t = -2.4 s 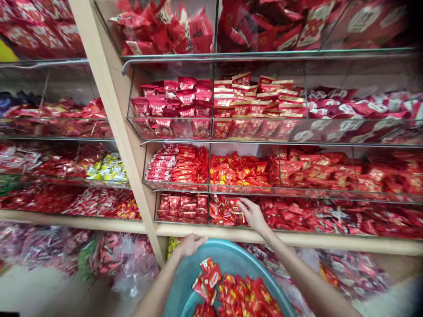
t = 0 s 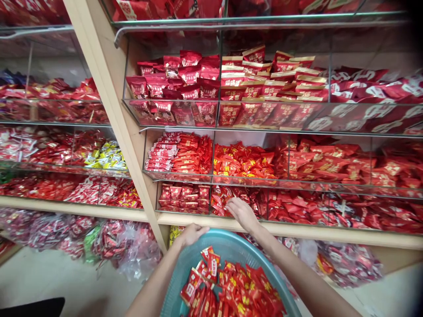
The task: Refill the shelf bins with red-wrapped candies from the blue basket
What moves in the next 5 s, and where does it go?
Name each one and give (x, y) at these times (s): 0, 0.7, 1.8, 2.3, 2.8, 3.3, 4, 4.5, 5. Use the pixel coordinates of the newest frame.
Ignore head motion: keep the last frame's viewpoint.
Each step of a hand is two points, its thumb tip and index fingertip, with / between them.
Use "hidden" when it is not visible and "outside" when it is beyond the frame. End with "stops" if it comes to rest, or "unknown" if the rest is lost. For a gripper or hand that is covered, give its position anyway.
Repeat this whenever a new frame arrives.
blue plastic basket: (228, 282) (225, 297) (227, 279) (224, 277) (223, 285) (222, 292) (220, 305) (222, 316) outside
red candy packet with white label: hidden hidden hidden hidden (232, 224) (231, 246) (227, 256) (211, 257) (196, 262)
right hand: (227, 206)/(225, 209) (223, 235)/(226, 233) (219, 202)/(218, 195) (219, 200)/(217, 195) (236, 224)/(237, 221) (237, 245)/(233, 239) (233, 258)/(229, 249) (215, 257)/(209, 247) (199, 257)/(199, 260)

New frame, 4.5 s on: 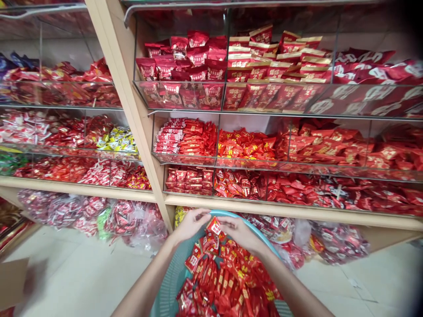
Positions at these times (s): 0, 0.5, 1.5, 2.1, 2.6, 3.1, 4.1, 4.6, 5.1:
blue plastic basket: (223, 271) (220, 274) (221, 258) (224, 254) (226, 254) (223, 264) (224, 263) (223, 269) (224, 265)
red candy packet with white label: (215, 227) (201, 232) hidden hidden hidden hidden hidden hidden hidden
red candy packet with white label: hidden hidden hidden hidden (225, 191) (216, 226) hidden hidden hidden
left hand: (212, 216)/(214, 213) (198, 222)/(197, 228) (201, 216)/(196, 220) (204, 215)/(198, 220) (204, 216)/(198, 220) (202, 209)/(199, 223) (200, 209)/(196, 223) stops
right hand: (218, 226)/(213, 220) (204, 228)/(204, 231) (214, 213)/(213, 215) (228, 186)/(228, 189) (233, 188)/(233, 190) (215, 214)/(217, 221) (201, 250)/(205, 239) (205, 252)/(197, 236) (206, 251)/(199, 243)

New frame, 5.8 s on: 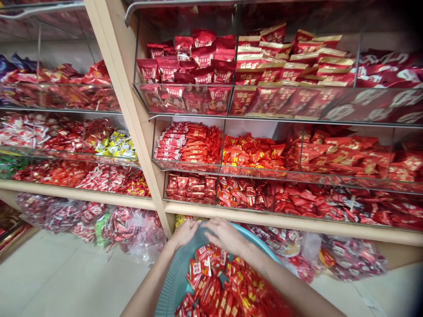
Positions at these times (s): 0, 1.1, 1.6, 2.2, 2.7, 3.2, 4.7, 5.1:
blue plastic basket: (226, 277) (229, 279) (228, 289) (225, 283) (228, 270) (229, 265) (228, 296) (229, 297)
right hand: (208, 235)/(203, 230) (232, 200)/(232, 191) (222, 248)/(215, 237) (216, 252)/(209, 245) (229, 202)/(227, 200) (232, 187)/(230, 182) (225, 246)/(219, 240) (228, 245)/(227, 242)

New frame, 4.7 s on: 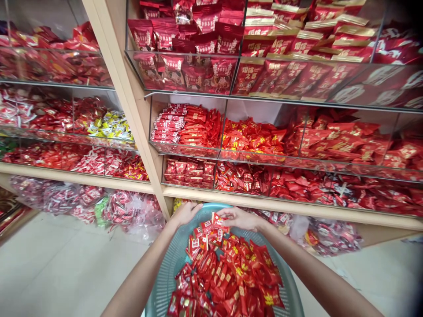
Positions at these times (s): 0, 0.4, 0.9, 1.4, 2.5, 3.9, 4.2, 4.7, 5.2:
blue plastic basket: (222, 267) (222, 268) (222, 267) (223, 269) (223, 250) (222, 251) (224, 258) (224, 263) (224, 263)
red candy packet with white label: hidden hidden hidden hidden hidden (222, 170) (236, 185) (227, 219) (214, 222)
right hand: (221, 225)/(215, 220) (223, 225)/(223, 222) (232, 222)/(228, 217) (221, 227)/(221, 218) (223, 183)/(222, 182) (220, 175)/(221, 168) (239, 181)/(237, 177) (228, 213)/(222, 202) (215, 219)/(209, 217)

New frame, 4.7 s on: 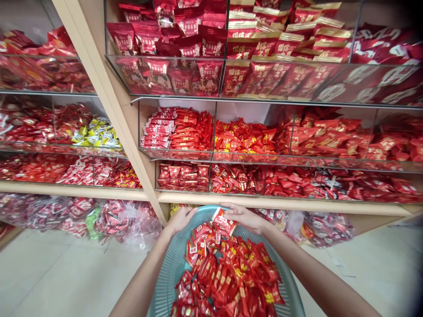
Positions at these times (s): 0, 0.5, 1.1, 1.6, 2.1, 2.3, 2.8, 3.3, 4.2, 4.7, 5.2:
blue plastic basket: (224, 268) (224, 267) (223, 257) (223, 256) (224, 256) (224, 258) (225, 258) (225, 262) (224, 273) (225, 271) (224, 258)
red candy packet with white label: (224, 222) (211, 226) hidden hidden hidden hidden hidden hidden hidden hidden hidden
red candy packet with white label: hidden hidden hidden hidden hidden hidden hidden (227, 183) (209, 231) (210, 239) (210, 247)
right hand: (225, 216)/(219, 205) (212, 223)/(206, 221) (214, 214)/(214, 214) (222, 190)/(225, 188) unknown

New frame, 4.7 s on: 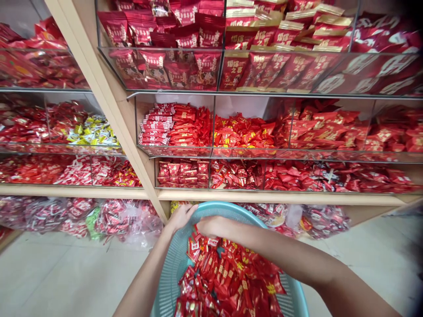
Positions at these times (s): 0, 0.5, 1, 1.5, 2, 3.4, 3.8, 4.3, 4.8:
blue plastic basket: (227, 265) (226, 252) (225, 242) (224, 238) (225, 244) (226, 260) (227, 259) (225, 253) (225, 244)
red candy packet with white label: (211, 235) (212, 243) stops
red candy packet with white label: hidden hidden hidden hidden (227, 178) (217, 215) (214, 219) (209, 218) (218, 220)

